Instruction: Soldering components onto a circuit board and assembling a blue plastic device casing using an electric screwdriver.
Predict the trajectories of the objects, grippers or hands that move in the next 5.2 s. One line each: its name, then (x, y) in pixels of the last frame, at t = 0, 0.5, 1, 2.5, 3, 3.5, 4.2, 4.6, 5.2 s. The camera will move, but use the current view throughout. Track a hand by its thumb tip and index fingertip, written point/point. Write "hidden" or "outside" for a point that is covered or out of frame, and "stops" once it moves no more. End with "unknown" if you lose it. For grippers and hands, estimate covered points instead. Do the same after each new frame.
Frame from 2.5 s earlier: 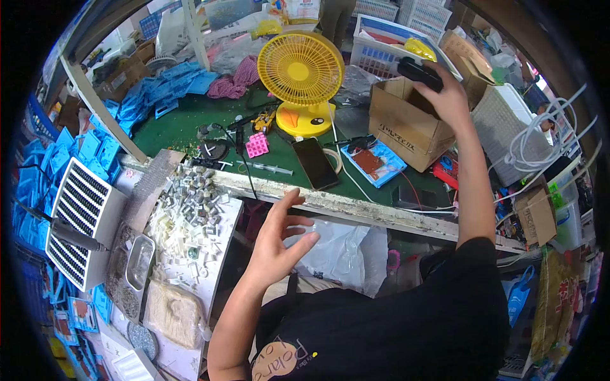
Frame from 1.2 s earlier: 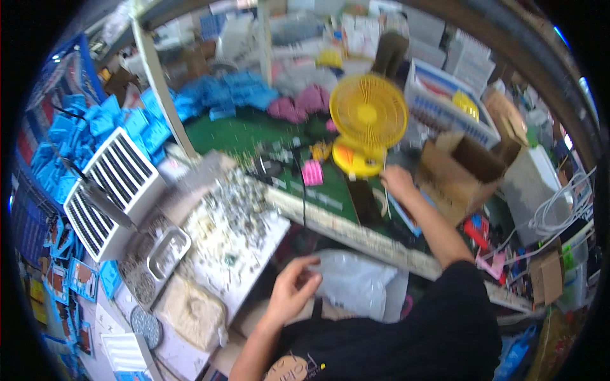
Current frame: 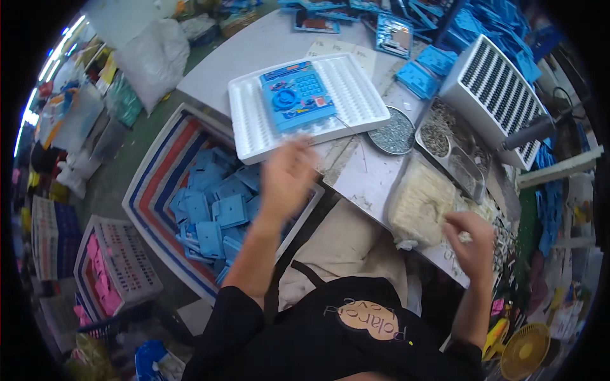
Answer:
empty white foam tray: (307, 105) (284, 97) (126, 175) hidden hidden hidden hidden hidden hidden
blue toy panel with keypad: (297, 95) (272, 92) (253, 242) (254, 233) (254, 233) (254, 233) (254, 233) (254, 233) hidden
blue casing with circuit board: (394, 35) (394, 35) (394, 35) (394, 35) (394, 35) (388, 35) (460, 181) (439, 205) (434, 195)
left hand: (311, 161)/(304, 147) (234, 144)/(230, 137) (135, 235)/(127, 232) (203, 365)/(204, 358) (402, 129)/(400, 115) (384, 44)/(354, 38) (461, 147)/(468, 111) (446, 185)/(463, 155) (399, 233)/(414, 224)
right hand: (452, 224)/(453, 216) (280, 101)/(304, 80) (255, 236)/(262, 228) (293, 251)/(289, 240) (424, 268)/(418, 262) (459, 249)/(453, 247) (471, 179)/(449, 177) (452, 208)/(452, 194) (441, 211)/(444, 208)

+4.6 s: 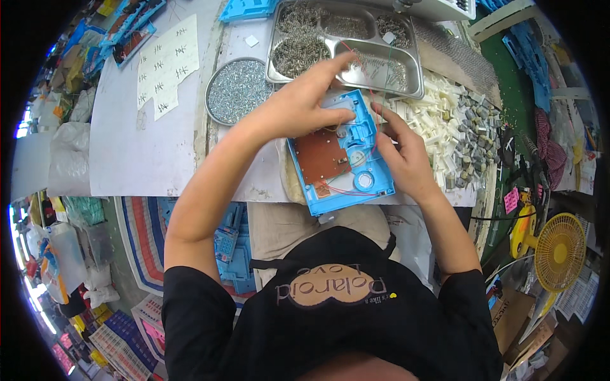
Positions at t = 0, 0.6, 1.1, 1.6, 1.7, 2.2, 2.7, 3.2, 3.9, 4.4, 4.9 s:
blue casing with circuit board: (338, 155) (326, 142) (326, 142) (327, 145) (324, 143) (325, 143) (326, 143) (329, 145) stops
small round black speaker: hidden hidden hidden hidden hidden hidden hidden hidden (463, 2) (418, 74) (348, 176)
left hand: (344, 113)/(348, 55) (319, 201)/(329, 184) (314, 204)/(314, 199) (303, 222)/(302, 214) (304, 208)/(303, 198) (306, 207)/(306, 197) (304, 210)/(305, 198) (299, 207)/(303, 193) (300, 214)/(304, 201) (295, 208)/(299, 196) (297, 205)/(300, 194)
right hand: (375, 135)/(370, 112) (365, 141)/(371, 133) (341, 204)/(332, 177) (311, 204)/(315, 193) (320, 201)/(322, 186) (352, 149)/(348, 135) (355, 150)/(347, 135) (389, 198)/(386, 185) (466, 13)/(465, 6) (469, 1)/outside (357, 180)/(354, 170)

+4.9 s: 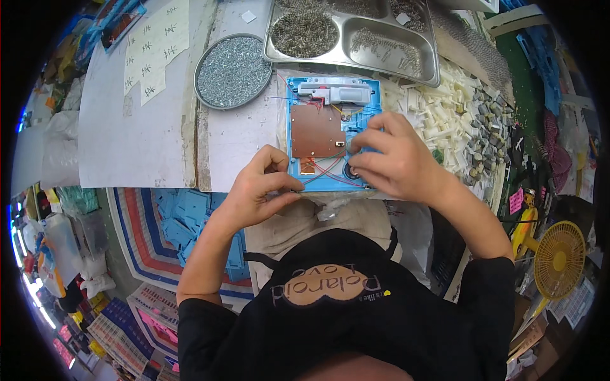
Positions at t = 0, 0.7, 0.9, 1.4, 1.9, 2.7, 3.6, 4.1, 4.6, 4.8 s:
white plastic latch: hidden (435, 128) (445, 149) (424, 183) (381, 196) (411, 169) (364, 145) (355, 145) (369, 145) (369, 145)
left hand: (293, 200)/(297, 187) (349, 91)/(347, 80) (387, 60)/(375, 54) (371, 157)/(373, 135) (350, 189)/(346, 183) (358, 142)/(359, 135) (340, 133)/(341, 125) (341, 137)/(341, 131) (337, 141)/(340, 135) (332, 145)/(336, 134)
right hand: (360, 175)/(358, 164) (436, 135)/(433, 129) (445, 156)/(443, 146) (416, 197)/(426, 171) (385, 216)/(384, 192) (411, 185)/(414, 163) (382, 163)/(380, 146) (363, 162)/(362, 144) (499, 93)/(498, 85) (493, 99)/(491, 92)

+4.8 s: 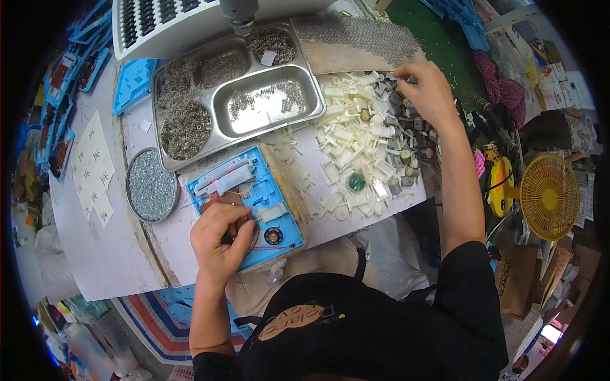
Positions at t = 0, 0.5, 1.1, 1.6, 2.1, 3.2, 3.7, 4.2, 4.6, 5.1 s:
small grey motor: hidden hidden (372, 183) (416, 193) (401, 188) (419, 33) (414, 30) (410, 29) (408, 29) (399, 25)
patterned cardboard sheet: (356, 44) (356, 44) (356, 44) (356, 44) (356, 44) (361, 47) (344, 45) (340, 42) (342, 44) (323, 54)
left hand: (248, 220)/(245, 212) (257, 239)/(259, 229) (375, 192)/(368, 186) (386, 63)/(377, 57) (374, 54)/(366, 20) (314, 72)/(311, 71) (263, 75)/(264, 74) (236, 78)/(238, 72) (275, 61)/(269, 63) (265, 90)/(259, 92)
right hand: (403, 81)/(400, 74) (384, 95)/(389, 85) (377, 203)/(378, 171) (413, 209)/(410, 173) (403, 201)/(397, 169) (417, 34)/(420, 27) (407, 33)/(412, 26) (406, 33)/(410, 25) (406, 32)/(410, 23) (393, 30)/(395, 20)

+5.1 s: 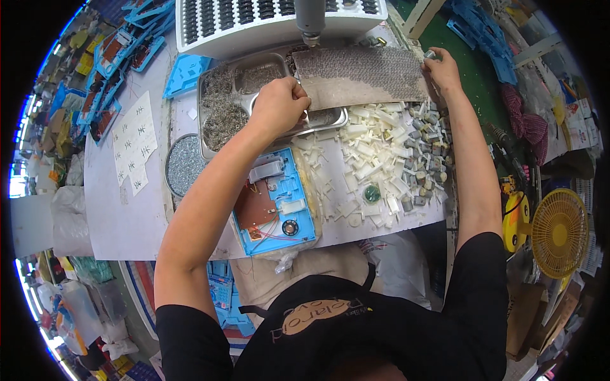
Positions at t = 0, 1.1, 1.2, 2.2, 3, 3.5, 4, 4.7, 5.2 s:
small grey motor: (432, 55) (387, 193) (388, 191) (380, 190) (320, 235) (312, 246) (315, 248) (314, 194) (294, 183)
left hand: (305, 102)/(299, 103) (277, 260)/(278, 255) (281, 260)/(283, 254) (285, 258)/(283, 251) (313, 252)/(303, 237) (302, 252)/(294, 246) (303, 253)/(297, 245) (282, 226)/(287, 216) (274, 191)/(275, 179)
right hand: (426, 59)/(429, 50) (394, 202)/(388, 179) (392, 204)/(385, 182) (389, 200)/(377, 182) (325, 248)/(312, 223) (322, 250)/(308, 239) (324, 255)/(310, 242) (324, 202)/(319, 184) (305, 191)/(298, 177)

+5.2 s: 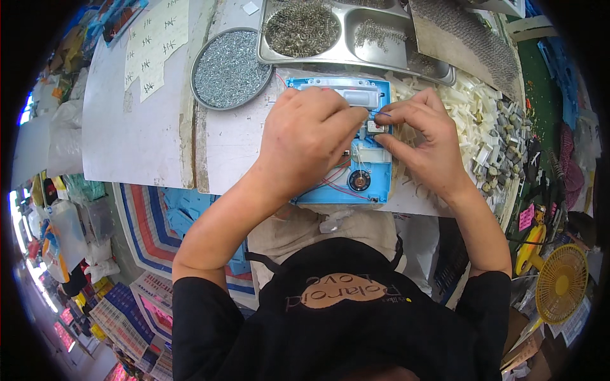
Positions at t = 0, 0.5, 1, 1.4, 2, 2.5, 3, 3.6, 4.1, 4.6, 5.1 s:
black soldering iron: hidden hidden hidden hidden (567, 191) (556, 239) (454, 173) (446, 170) (448, 169) (448, 172) (438, 174)
left hand: (350, 128)/(361, 113) (361, 105)/(366, 97) (353, 122)/(357, 113) (351, 127)/(359, 118) (330, 127)/(335, 120) (352, 134)/(353, 127) (358, 131)/(361, 123) stops
right hand: (385, 139)/(383, 120) (385, 136)/(384, 120) (386, 135)/(387, 120) (373, 136)/(380, 124) (529, 193)/(531, 190) (555, 256)/(555, 244) (443, 187)/(453, 168) (437, 182)/(446, 166) (439, 184)/(449, 166) (439, 186)/(450, 169) (425, 188)/(438, 173)

